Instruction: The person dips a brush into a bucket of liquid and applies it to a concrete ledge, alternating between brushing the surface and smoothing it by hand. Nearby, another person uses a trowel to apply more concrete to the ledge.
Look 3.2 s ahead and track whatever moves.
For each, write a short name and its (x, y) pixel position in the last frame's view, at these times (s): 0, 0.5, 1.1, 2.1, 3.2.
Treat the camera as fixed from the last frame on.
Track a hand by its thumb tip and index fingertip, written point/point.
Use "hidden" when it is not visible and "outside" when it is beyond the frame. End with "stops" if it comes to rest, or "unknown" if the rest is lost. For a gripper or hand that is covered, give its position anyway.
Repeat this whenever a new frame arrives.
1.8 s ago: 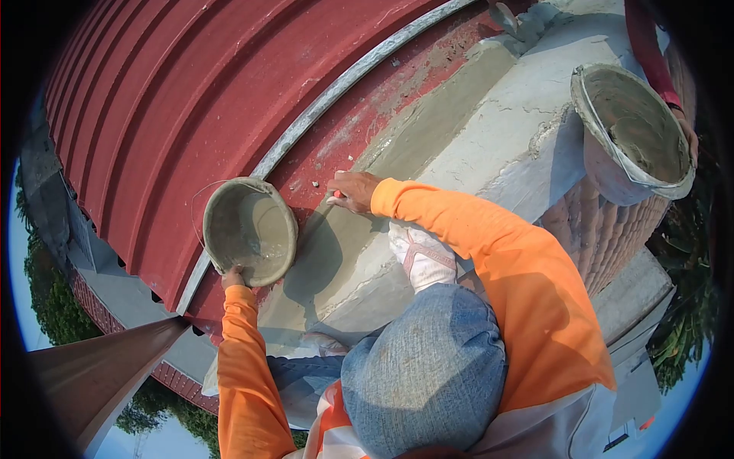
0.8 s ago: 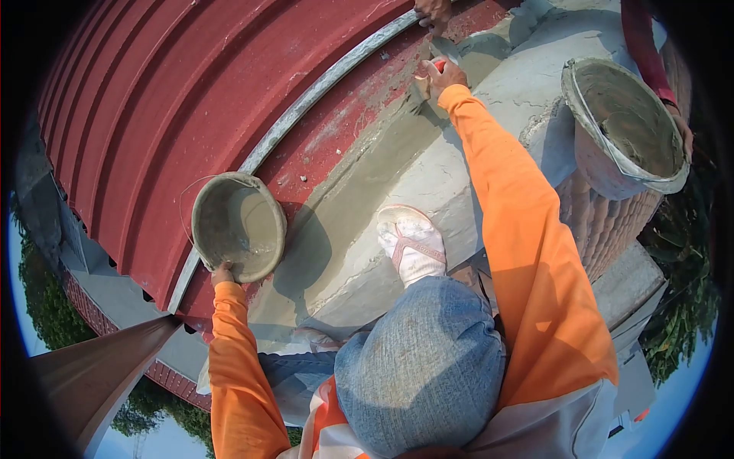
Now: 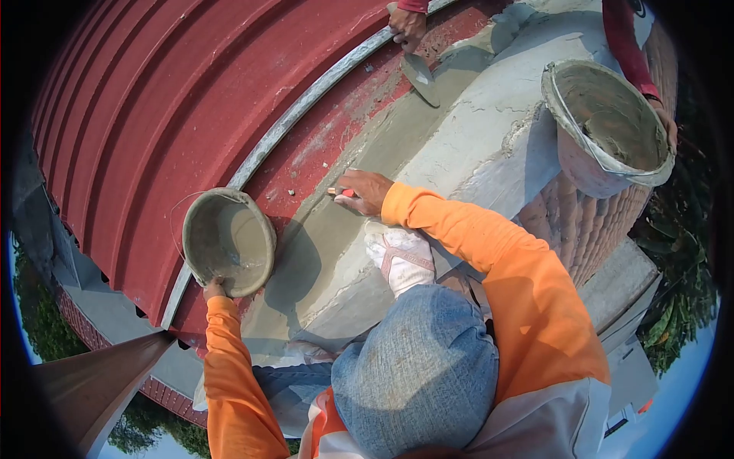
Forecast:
paintbrush with red-tipped handle: (341, 193) (387, 73) (362, 87) (420, 88) (230, 226)
right hand: (342, 191)/(344, 181) (381, 69)/(387, 64) (354, 88)/(358, 82) (406, 83)/(414, 82) (216, 186)/(215, 178)

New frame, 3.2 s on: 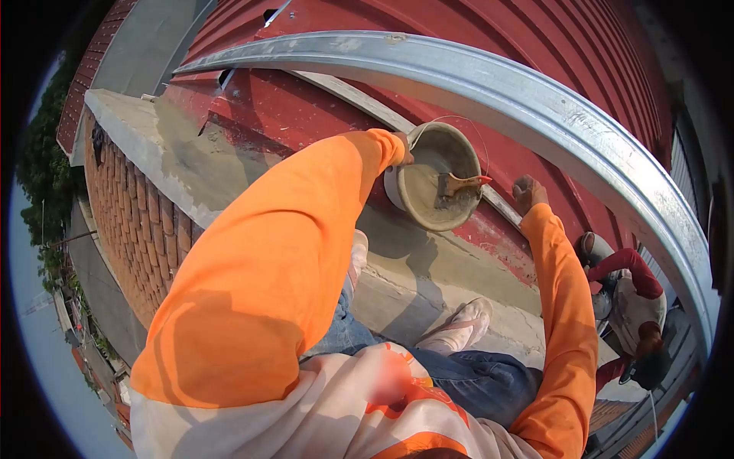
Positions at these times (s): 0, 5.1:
right hand: (514, 190)/(517, 188) (530, 210)/(539, 201)

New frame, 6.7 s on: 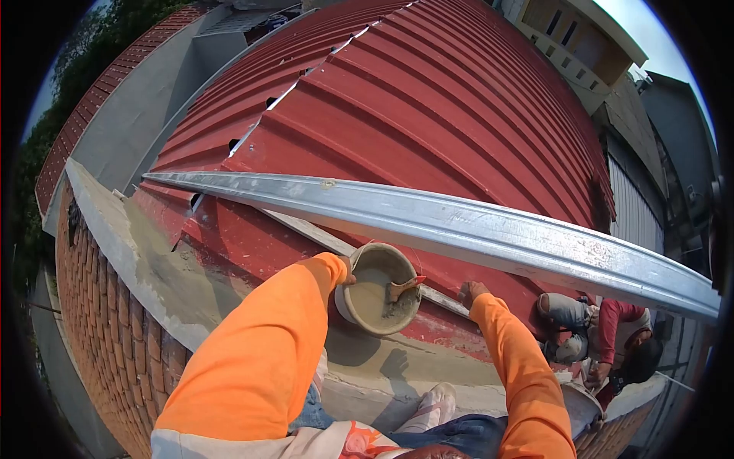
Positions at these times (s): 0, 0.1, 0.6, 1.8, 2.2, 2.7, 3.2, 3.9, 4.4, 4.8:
left hand: (354, 282)/(343, 272) (354, 282)/(343, 273) (354, 280)/(344, 271) (235, 267)/(228, 250) (171, 271)/(154, 248) (179, 279)/(159, 251) (183, 278)/(163, 249) (193, 251)/(162, 257) (185, 260)/(157, 264) (182, 261)/(158, 259)
right hand: (462, 296)/(466, 294) (462, 296)/(466, 295) (411, 317)/(415, 297) (408, 313)/(409, 313) stops

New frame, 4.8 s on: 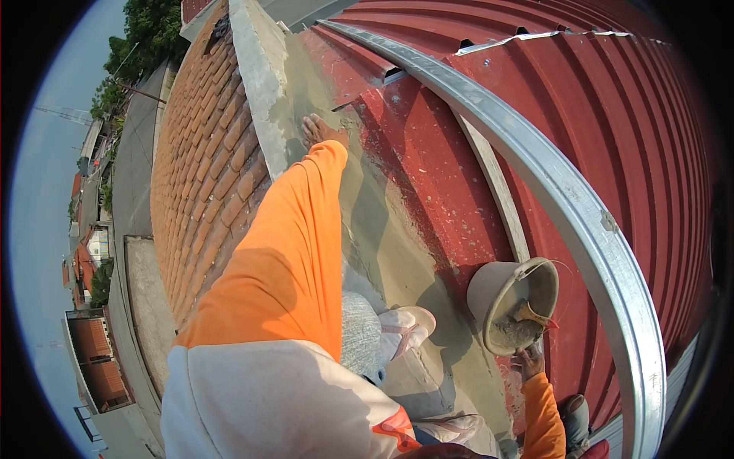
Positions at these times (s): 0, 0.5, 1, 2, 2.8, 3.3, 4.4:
cement-stained bucket with wire handle: (514, 305) (514, 305) (513, 305) (528, 320) (520, 304) (518, 303) (524, 309)
left hand: (342, 130)/(311, 113) (298, 127)/(281, 134) (283, 132)/(294, 120) (524, 298)/(508, 285) (504, 292)/(495, 289) (503, 291)/(496, 285) (508, 295)/(494, 275)
right hand: (519, 347)/(519, 345) (519, 348)/(519, 346) (520, 347)/(519, 346) (520, 357)/(525, 355) (537, 367)/(542, 366) (549, 383)/(554, 384) (553, 371)/(560, 368)

